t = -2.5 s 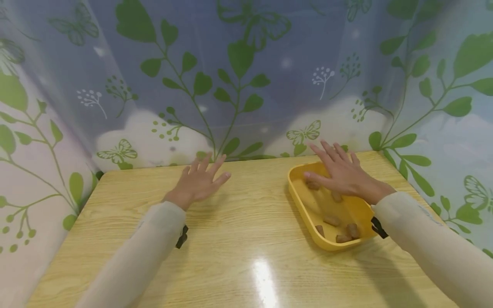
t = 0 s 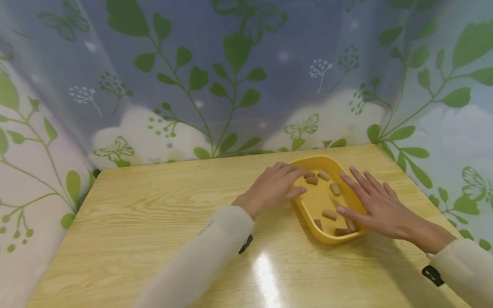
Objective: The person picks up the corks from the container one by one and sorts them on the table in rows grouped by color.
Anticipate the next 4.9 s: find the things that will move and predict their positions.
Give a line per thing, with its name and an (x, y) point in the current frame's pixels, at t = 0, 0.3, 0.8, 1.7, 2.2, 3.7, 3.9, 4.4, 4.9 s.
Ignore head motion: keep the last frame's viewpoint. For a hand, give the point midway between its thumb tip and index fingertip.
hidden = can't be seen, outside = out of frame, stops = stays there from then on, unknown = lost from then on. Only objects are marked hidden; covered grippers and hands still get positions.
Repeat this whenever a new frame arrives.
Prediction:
light tan cork: (330, 214) (330, 214) (330, 214) hidden hidden (294, 182) (282, 184) (259, 188) (234, 190)
left hand: (305, 181) (313, 187) (320, 195) (329, 207) (329, 211) (292, 184) (282, 185) (259, 189) (236, 190)
right hand: (336, 189) (338, 192) (338, 199) (338, 204) (338, 204) unknown

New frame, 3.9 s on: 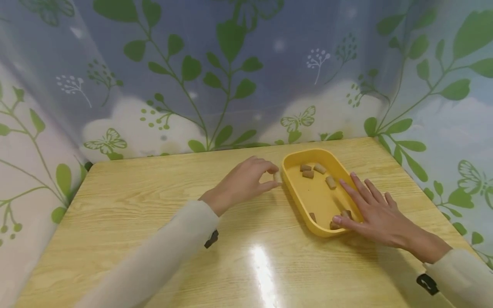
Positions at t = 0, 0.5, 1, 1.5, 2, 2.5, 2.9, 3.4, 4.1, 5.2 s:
light tan cork: (277, 177) (254, 182) (228, 183) (209, 187) (196, 191) (189, 194) (189, 196) (188, 196) (188, 197) hidden
left hand: (277, 178) (254, 183) (231, 184) (212, 186) (198, 190) (193, 193) (193, 194) (192, 195) (192, 194) (218, 186)

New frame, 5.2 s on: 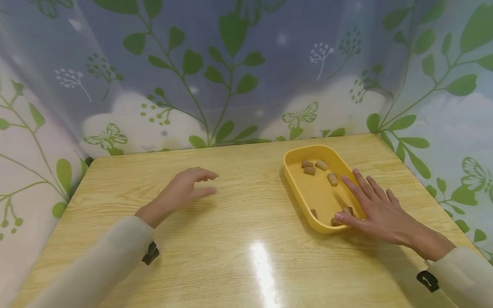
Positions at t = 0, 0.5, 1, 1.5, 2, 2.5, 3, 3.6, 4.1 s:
left hand: (219, 182) (256, 184) (278, 186) (301, 191) (314, 195) (316, 198) (317, 204) (315, 210) (312, 210)

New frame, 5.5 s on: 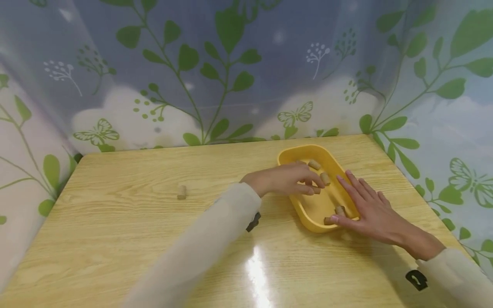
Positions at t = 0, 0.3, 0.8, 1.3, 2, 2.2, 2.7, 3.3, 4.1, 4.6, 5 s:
dark brown cork: (317, 189) (309, 184) (290, 181) (271, 179) (245, 180) (238, 182) (219, 184) (201, 183) (198, 189) stops
left hand: (315, 190) (308, 187) (290, 184) (271, 182) (246, 182) (240, 185) (222, 186) (205, 183) (202, 188) stops

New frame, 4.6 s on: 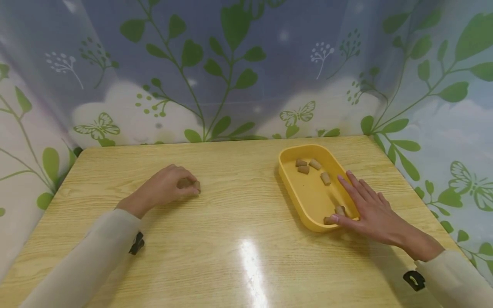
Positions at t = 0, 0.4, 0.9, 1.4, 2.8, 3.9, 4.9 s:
left hand: (200, 187) (201, 187) (202, 186) (206, 181) (266, 180) (298, 190) (304, 203)

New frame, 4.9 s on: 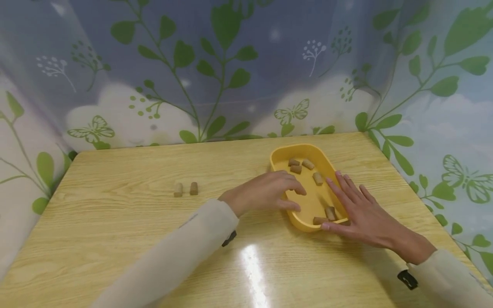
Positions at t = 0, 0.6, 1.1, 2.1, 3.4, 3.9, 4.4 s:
medium brown cork: (320, 221) (320, 221) (319, 220) (323, 214) (264, 187) (243, 176) (222, 174)
left hand: (299, 200) (318, 213) (323, 220) (318, 214) (264, 189) (243, 179) (224, 176)

